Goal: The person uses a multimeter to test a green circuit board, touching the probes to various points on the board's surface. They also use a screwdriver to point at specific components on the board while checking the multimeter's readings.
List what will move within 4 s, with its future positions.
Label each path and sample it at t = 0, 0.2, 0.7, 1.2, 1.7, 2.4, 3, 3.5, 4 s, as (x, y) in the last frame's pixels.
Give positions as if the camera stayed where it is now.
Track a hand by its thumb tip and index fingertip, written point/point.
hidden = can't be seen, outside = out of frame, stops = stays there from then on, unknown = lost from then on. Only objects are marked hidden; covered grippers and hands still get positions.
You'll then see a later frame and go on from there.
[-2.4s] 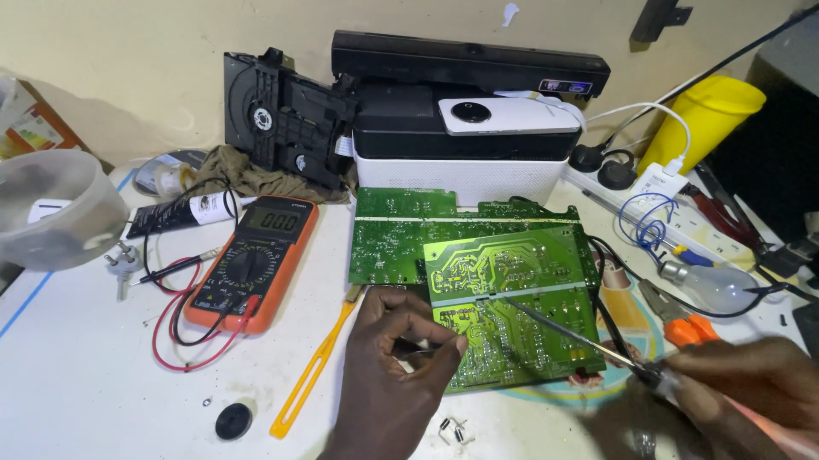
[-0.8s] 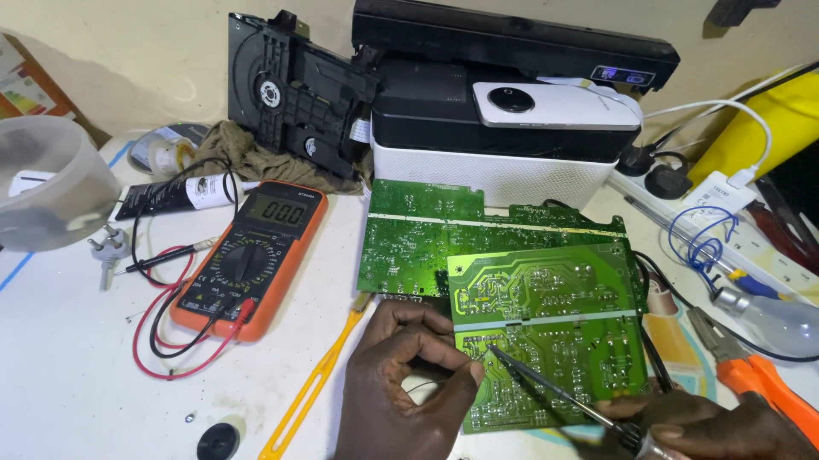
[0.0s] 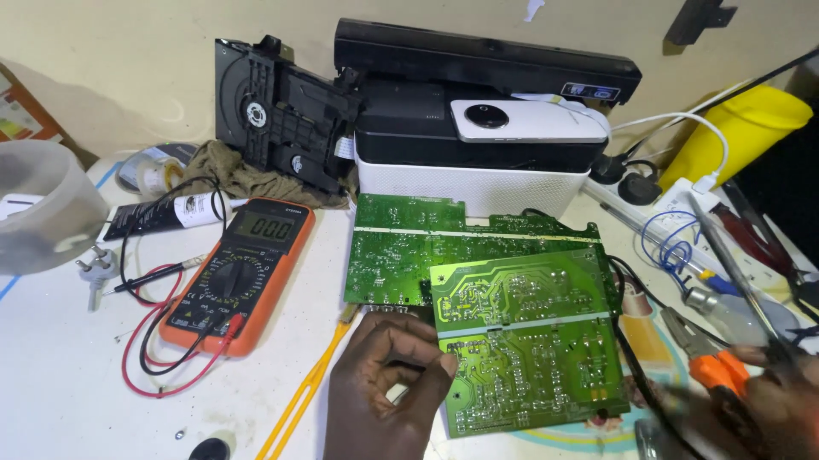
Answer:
soldering iron: (781, 351) (741, 351) (640, 349) (625, 388) (659, 349) (630, 390) (644, 422) stops
left hand: (450, 358)/(440, 365) (445, 343)/(436, 349) (460, 348)/(461, 340) outside/(569, 454) (470, 363)/(465, 369) (451, 334)/(444, 341) (458, 338)/(453, 345) stops

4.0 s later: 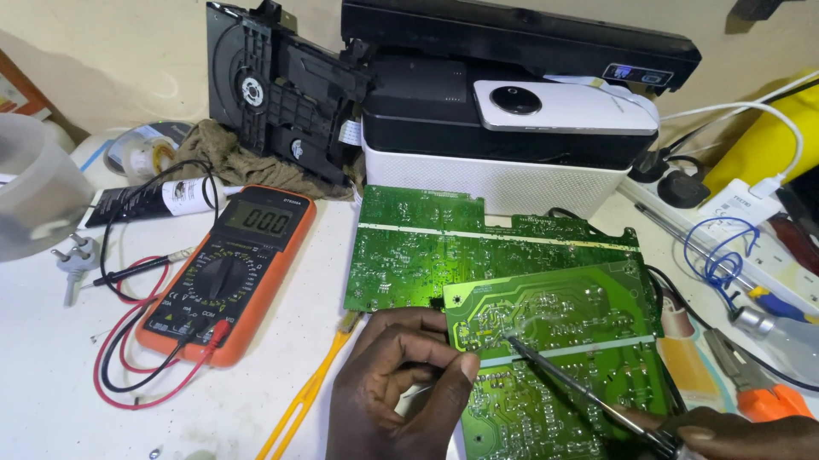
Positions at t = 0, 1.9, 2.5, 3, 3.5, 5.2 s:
soldering iron: (660, 442) hidden (634, 447) (635, 445) (629, 443) hidden
left hand: (472, 359)/(467, 365) (456, 362)/(446, 371) (458, 360)/(450, 371) (452, 363)/(443, 370) (453, 359)/(442, 367) outside/(455, 456)

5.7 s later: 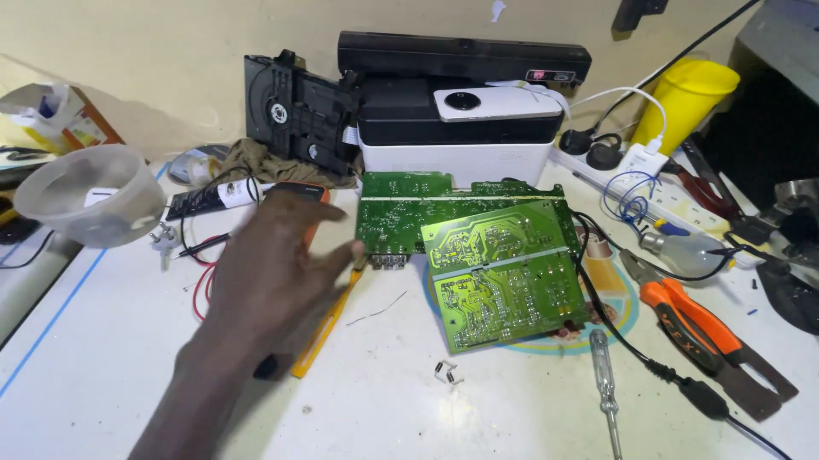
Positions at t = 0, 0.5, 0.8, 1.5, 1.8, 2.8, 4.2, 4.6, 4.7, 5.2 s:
orange digital multimeter: (292, 225) (253, 165) (215, 20) (255, 165) (266, 204) (389, 255) (380, 252) stops
black test probe: (205, 244) hidden hidden hidden hidden hidden (356, 266) (360, 281) (366, 277) (396, 364)
red test probe: hidden hidden hidden hidden hidden (620, 344) hidden (677, 332) (706, 298) (578, 315)
left hand: (363, 265)/(342, 223) (260, 194)/(192, 157) (107, 77)/(179, 20) unknown

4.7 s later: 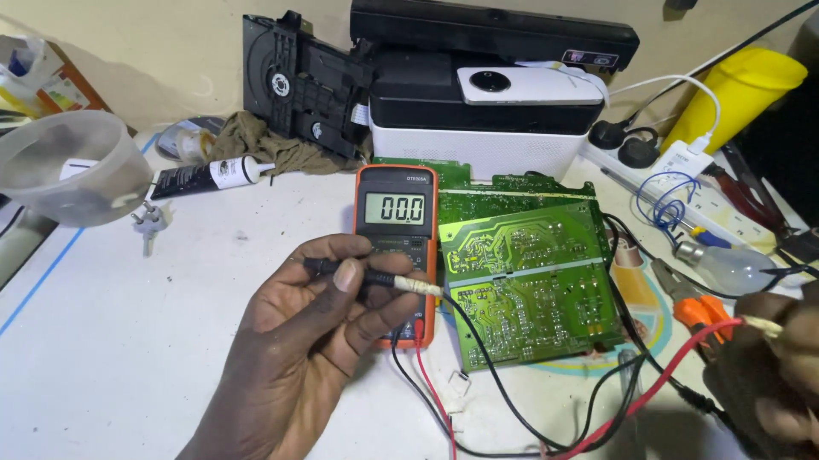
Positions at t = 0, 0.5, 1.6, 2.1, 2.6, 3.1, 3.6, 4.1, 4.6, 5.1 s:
black test probe: (374, 276) (405, 381) (465, 338) (469, 354) (473, 371) (466, 372) (478, 373) (471, 374) (464, 376) hidden
red test probe: (787, 336) (620, 340) (633, 324) (635, 329) (621, 340) (602, 344) (619, 347) (622, 351) (583, 351) (543, 356)
small black diode: hidden hidden (545, 337) (540, 340) (530, 350) (518, 353) (527, 348) (524, 345) hidden hidden
left hand: (352, 272)/(365, 251) (426, 342)/(491, 328) (472, 340)/(491, 321) (529, 349)/(533, 342) (527, 355)/(527, 359) (510, 360)/(511, 365) (524, 363)/(519, 359) (520, 358)/(517, 358) (512, 362)/(516, 359) (545, 364)/(554, 326)
right hand: (694, 330)/(658, 312) (583, 345)/(546, 363) (550, 354)/(586, 355) (560, 352)/(550, 323) (540, 366)/(531, 336) (539, 362)/(517, 340) (540, 352)/(532, 332) (538, 349)/(532, 330) (536, 361)/(509, 345) (533, 365)/(500, 331)

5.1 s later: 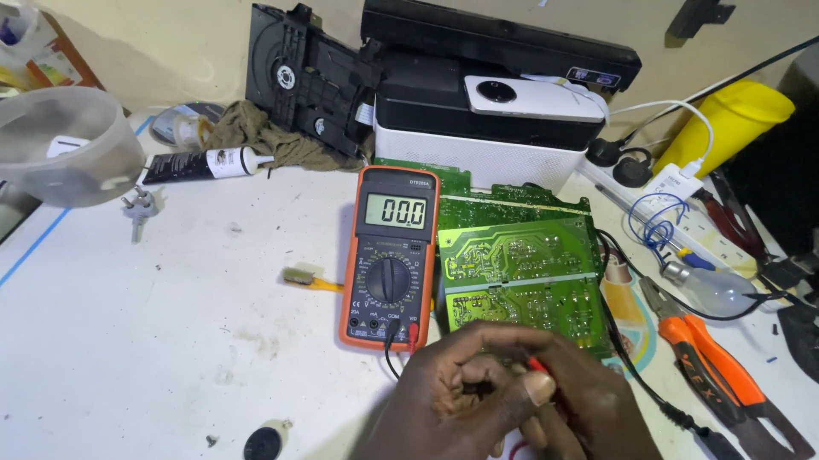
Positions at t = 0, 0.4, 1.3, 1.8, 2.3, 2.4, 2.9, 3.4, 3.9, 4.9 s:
black test probe: hidden hidden hidden hidden (462, 387) (466, 386) (612, 339) (604, 356) (615, 354) hidden
red test probe: (539, 368) (538, 367) (508, 415) (522, 348) (489, 362) (493, 360) (520, 410) (530, 407) (506, 409) (490, 406)
small black diode: hidden hidden hidden (504, 333) (495, 317) (499, 316) (519, 351) (523, 358) (528, 351) (520, 351)
left hand: (543, 377)/(551, 339) (503, 348)/(516, 342) (517, 368)/(502, 372) (495, 341)/(499, 342) (482, 329)/(500, 316) (479, 326)/(494, 320) (505, 350)/(514, 356) (510, 364)/(527, 352) (518, 369)/(523, 360) (510, 359)/(515, 361)
right hand: (528, 376)/(495, 340) (526, 391)/(497, 333) (516, 383)/(510, 352) (531, 361)/(524, 342) (453, 415)/(468, 386) (460, 417)/(471, 399) (579, 365)/(548, 338) (535, 366)/(543, 359) (545, 362)/(538, 342) (568, 328)/(534, 309)

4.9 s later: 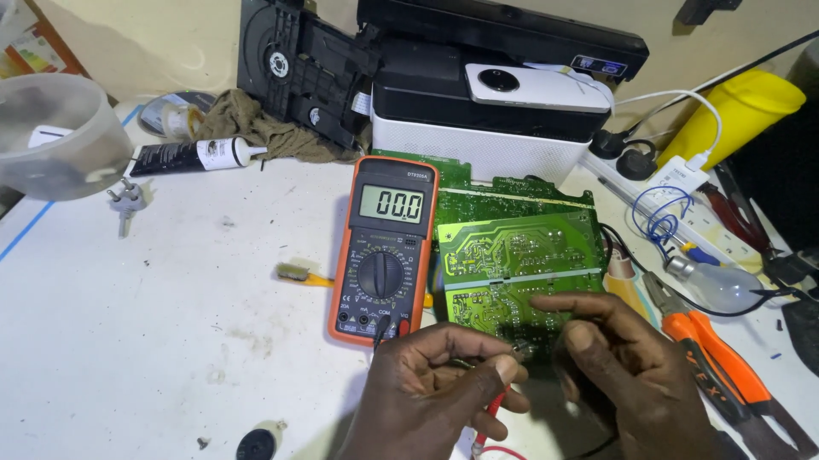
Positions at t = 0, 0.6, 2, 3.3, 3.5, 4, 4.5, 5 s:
black test probe: hidden hidden hidden (627, 376) (618, 371) (600, 343) hidden hidden
red test probe: (493, 409) (491, 408) (492, 412) (509, 418) (506, 418) (503, 409) (513, 413) (517, 419)
small black diode: (523, 351) (521, 351) (522, 354) (532, 363) (528, 369) (524, 357) (537, 367) (541, 373)
left hand: (514, 360)/(518, 362) (514, 363)/(516, 364) (513, 365)/(510, 362) (525, 378)/(524, 368) (523, 377)/(523, 365) (519, 368)/(514, 367) (527, 370)/(522, 370) (533, 379)/(527, 377)
right hand: (573, 328)/(537, 307) (535, 373)/(525, 363) (536, 379)/(531, 375) (557, 376)/(551, 364) (547, 376)/(542, 361) (568, 367)/(538, 320) (544, 359)/(558, 345) (552, 387)/(555, 354)

